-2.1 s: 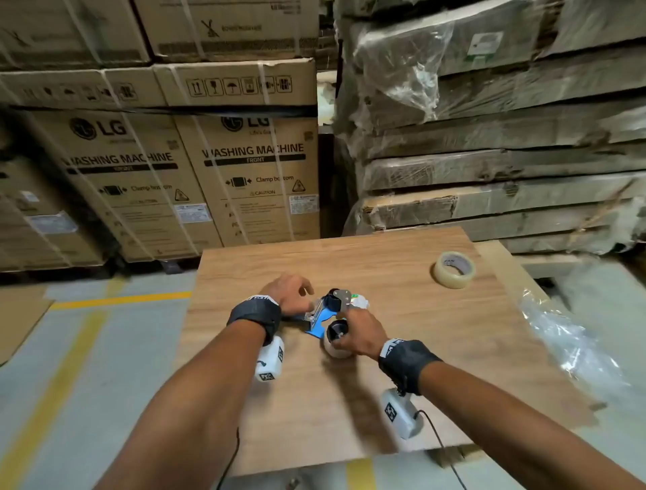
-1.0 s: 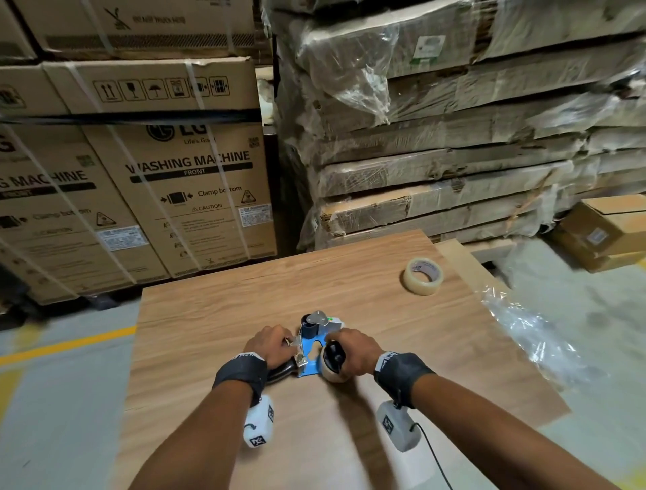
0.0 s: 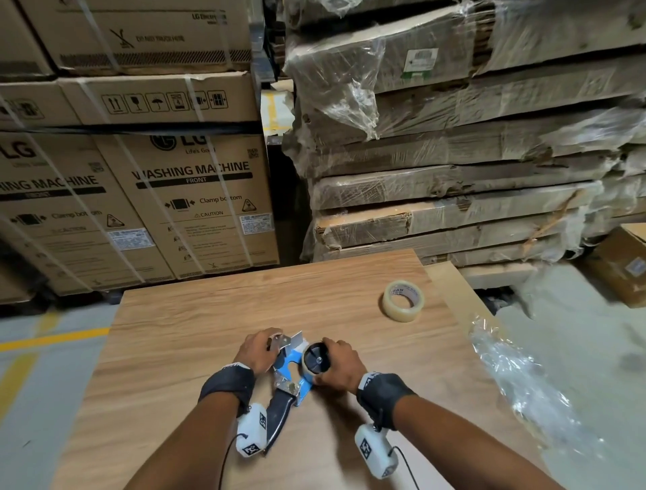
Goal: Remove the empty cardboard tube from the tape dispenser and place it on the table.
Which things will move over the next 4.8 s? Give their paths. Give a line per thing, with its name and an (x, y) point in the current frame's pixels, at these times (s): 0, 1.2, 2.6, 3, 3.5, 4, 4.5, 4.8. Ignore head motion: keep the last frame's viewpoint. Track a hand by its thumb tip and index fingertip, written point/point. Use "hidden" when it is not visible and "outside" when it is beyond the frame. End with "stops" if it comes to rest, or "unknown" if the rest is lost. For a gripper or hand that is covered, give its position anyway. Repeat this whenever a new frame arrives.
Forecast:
blue tape dispenser with black handle: (291, 378) (308, 408) (312, 408) (311, 412) (310, 412) (310, 414) stops
empty brown cardboard tube: (317, 362) (322, 376) stops
left hand: (278, 344)/(281, 333) (307, 362)/(304, 350) (311, 366)/(316, 356) (315, 369)/(316, 373) (312, 370)/(307, 381) (308, 371)/(298, 376) (312, 382)/(315, 353) (315, 401)/(312, 354)
right hand: (310, 379)/(322, 347) (330, 370)/(324, 349) (332, 376)/(326, 352) (340, 382)/(326, 353) (337, 382)/(326, 355) (324, 376)/(327, 363) (314, 402)/(327, 353) (317, 401)/(327, 353)

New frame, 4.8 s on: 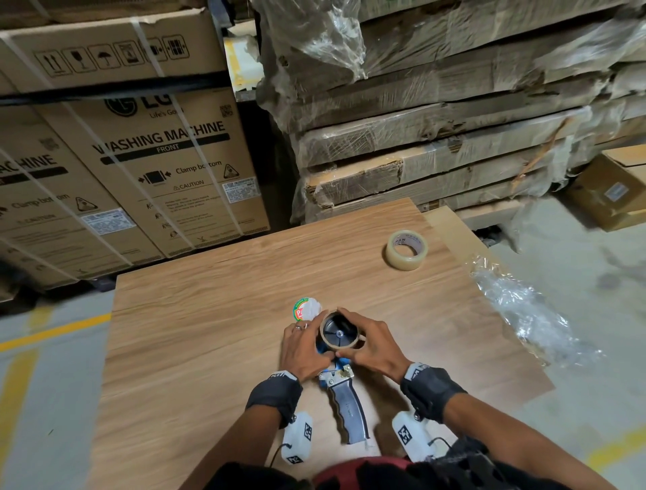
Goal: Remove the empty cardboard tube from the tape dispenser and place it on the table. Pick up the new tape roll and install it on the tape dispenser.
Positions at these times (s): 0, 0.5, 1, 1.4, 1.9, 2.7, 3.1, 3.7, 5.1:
blue tape dispenser with black handle: (334, 370) (336, 366) (338, 366) (337, 366) (339, 365) (341, 364) (340, 364) (337, 364) (299, 276)
empty brown cardboard tube: (339, 330) (339, 327) (343, 325) (341, 327) (344, 323) (458, 309) stops
left hand: (335, 355)/(325, 312) (329, 354)/(323, 323) (329, 353)/(322, 321) (331, 354)/(320, 322) (337, 349)/(325, 322) (328, 339)/(328, 316) (317, 329)/(320, 316) (290, 352)/(291, 339) (276, 271)/(283, 277)
right hand: (338, 355)/(341, 309) (338, 353)/(345, 309) (339, 349)/(346, 307) (343, 352)/(346, 307) (344, 347)/(349, 301) (446, 317)/(465, 303) (424, 314)/(440, 286) (340, 393)/(350, 402) (294, 300)/(296, 310)

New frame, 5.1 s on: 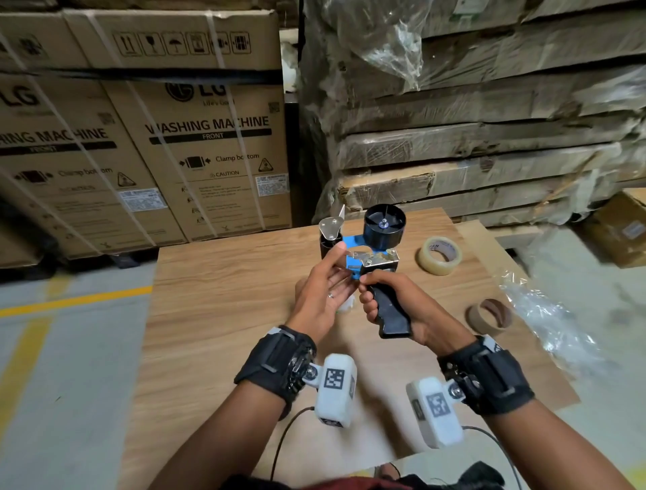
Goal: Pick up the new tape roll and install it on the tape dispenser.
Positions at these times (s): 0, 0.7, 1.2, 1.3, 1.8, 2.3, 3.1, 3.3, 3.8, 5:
blue tape dispenser with black handle: (370, 257) (387, 254) (388, 253) (388, 254) (371, 286) (351, 322) (357, 329) stops
roll of clear packing tape: (439, 255) (439, 255) (439, 255) (439, 255) (439, 255) (439, 255) (439, 255) (440, 256) (436, 257) (372, 283)
left hand: (347, 250)/(347, 258) (358, 244)/(357, 258) (364, 253)/(372, 266) (363, 255)/(372, 269) (331, 291)/(334, 300) (308, 327)/(317, 326) (367, 299)/(371, 295) (385, 288)/(390, 284) (408, 280)/(412, 276) (373, 261)/(380, 271)
right hand: (360, 280)/(364, 287) (376, 277)/(379, 282) (375, 278)/(378, 279) (374, 279)/(376, 279) (361, 310)/(360, 314) (346, 347)/(345, 354) (395, 305)/(402, 324) (432, 275)/(437, 269) (443, 269)/(436, 262) (390, 273)/(381, 269)

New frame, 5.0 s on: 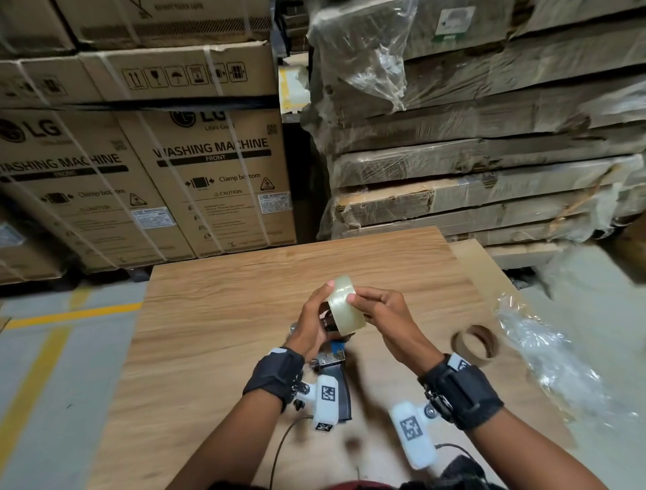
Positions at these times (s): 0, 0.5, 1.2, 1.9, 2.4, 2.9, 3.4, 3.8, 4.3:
left hand: (335, 285)/(348, 294) (331, 282)/(341, 291) (346, 284)/(347, 272) (344, 282)/(350, 278) (345, 294)/(351, 277) (338, 288)/(350, 284) (350, 322)/(347, 280) (356, 330)/(352, 283) (361, 338)/(353, 284)
right hand: (350, 298)/(342, 294) (342, 287)/(346, 273) (354, 273)/(352, 269) (351, 274)/(348, 272) (354, 277)/(351, 274) (340, 309)/(340, 279) (349, 287)/(352, 287) (349, 279)/(360, 276) (353, 279)/(360, 283)

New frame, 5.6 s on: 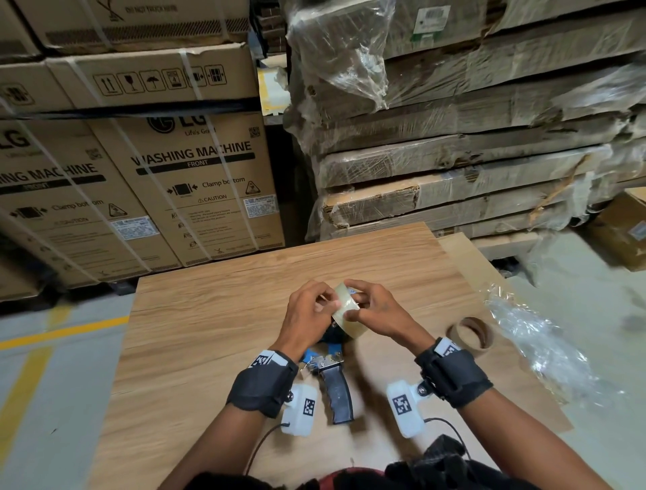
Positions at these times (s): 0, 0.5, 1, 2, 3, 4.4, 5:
roll of clear packing tape: (349, 309) (350, 317) (346, 326) (334, 315) (334, 320) stops
left hand: (337, 304)/(336, 305) (325, 301)/(329, 305) (322, 311)/(329, 314) (296, 317)/(304, 304) (329, 333)/(314, 305) stops
right hand: (343, 318)/(341, 283) (354, 326)/(337, 295) (362, 338)/(338, 308) (341, 337)/(330, 282) (338, 333)/(342, 297) (341, 339)/(339, 314) (341, 338)/(344, 308)

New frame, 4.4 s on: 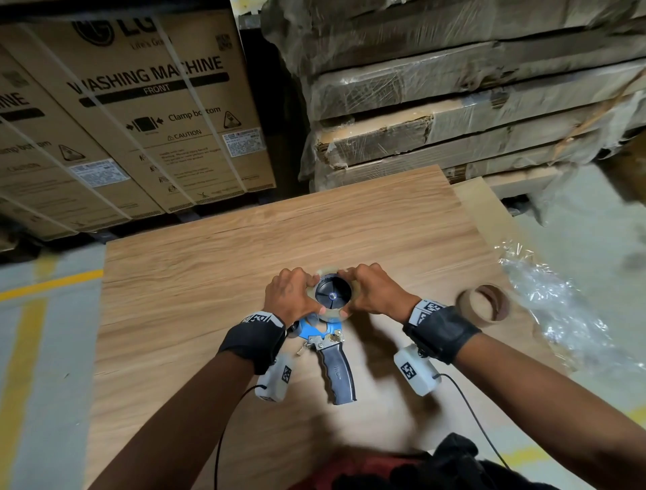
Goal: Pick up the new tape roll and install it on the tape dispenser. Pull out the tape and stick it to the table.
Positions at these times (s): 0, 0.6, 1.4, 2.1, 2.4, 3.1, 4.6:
left hand: (327, 310)/(313, 278) (326, 310)/(312, 279) (328, 310)/(314, 281) (326, 311)/(312, 284) (326, 312)/(312, 283) (304, 330)/(304, 318) (297, 342)/(295, 348)
right hand: (340, 317)/(338, 285) (340, 314)/(343, 277) (340, 317)/(341, 283) (341, 319)/(342, 281) (339, 320)/(342, 279) (342, 325)/(357, 300) (313, 364)/(316, 370)

